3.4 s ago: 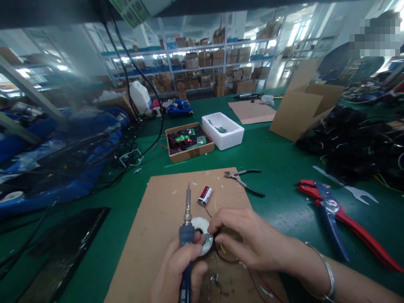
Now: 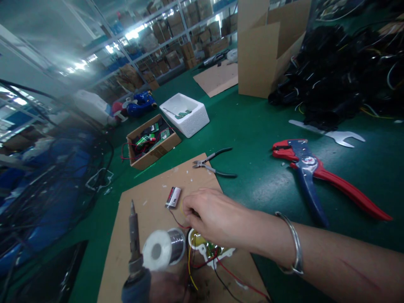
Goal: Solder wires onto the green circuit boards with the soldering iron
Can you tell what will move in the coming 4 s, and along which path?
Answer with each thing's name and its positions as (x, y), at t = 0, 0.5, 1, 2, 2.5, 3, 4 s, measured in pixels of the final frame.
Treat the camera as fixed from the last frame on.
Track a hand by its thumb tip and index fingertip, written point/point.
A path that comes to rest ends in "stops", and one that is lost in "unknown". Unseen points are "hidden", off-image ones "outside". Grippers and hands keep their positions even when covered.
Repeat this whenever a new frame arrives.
blue-handled soldering iron: hidden hidden (109, 253) (153, 230) (155, 246) (130, 242) (126, 241)
thin yellow wire: (189, 259) (186, 259) (178, 254) (188, 239) (187, 244) (192, 211) (180, 236)
right hand: (190, 217)/(192, 223) (200, 224)/(192, 233) (197, 228)/(194, 234) (191, 242)/(187, 239) (196, 239)/(193, 240) (193, 224)/(191, 226) (198, 233)/(194, 235)

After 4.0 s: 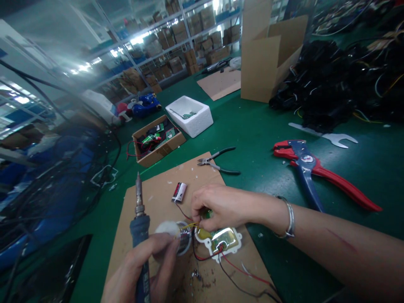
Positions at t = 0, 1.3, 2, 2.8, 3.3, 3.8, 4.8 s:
blue-handled soldering iron: (140, 226) (135, 234) (136, 228) (147, 236) (134, 226) (122, 215) (151, 219)
thin yellow wire: (189, 226) (190, 235) (186, 231) (191, 245) (198, 202) (194, 226) (190, 224)
left hand: (175, 241)/(167, 241) (175, 249)/(167, 248) (172, 241)/(163, 242) (181, 256)/(171, 253) unknown
right hand: (204, 224)/(201, 226) (193, 228)/(193, 231) (195, 236)/(192, 231) (195, 232)/(191, 228) (194, 212)/(193, 212) (191, 223)/(191, 220) (191, 215)/(189, 219)

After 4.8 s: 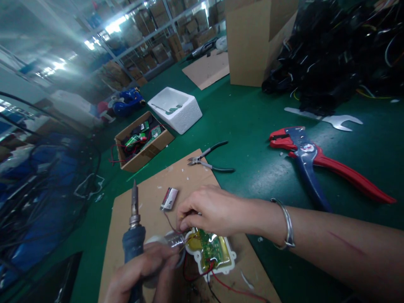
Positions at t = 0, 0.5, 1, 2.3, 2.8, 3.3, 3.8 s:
blue-handled soldering iron: (134, 238) hidden hidden (111, 274) (120, 268) (119, 270) (117, 273)
small green circuit board: hidden hidden hidden (145, 283) (157, 279) (159, 278) (161, 276)
thin yellow wire: (181, 236) (183, 219) hidden (165, 281) hidden hidden (176, 259)
right hand: (182, 226)/(180, 230) (182, 224)/(184, 229) (155, 270)/(158, 270) (165, 265)/(165, 270) (168, 276)/(167, 283) unknown

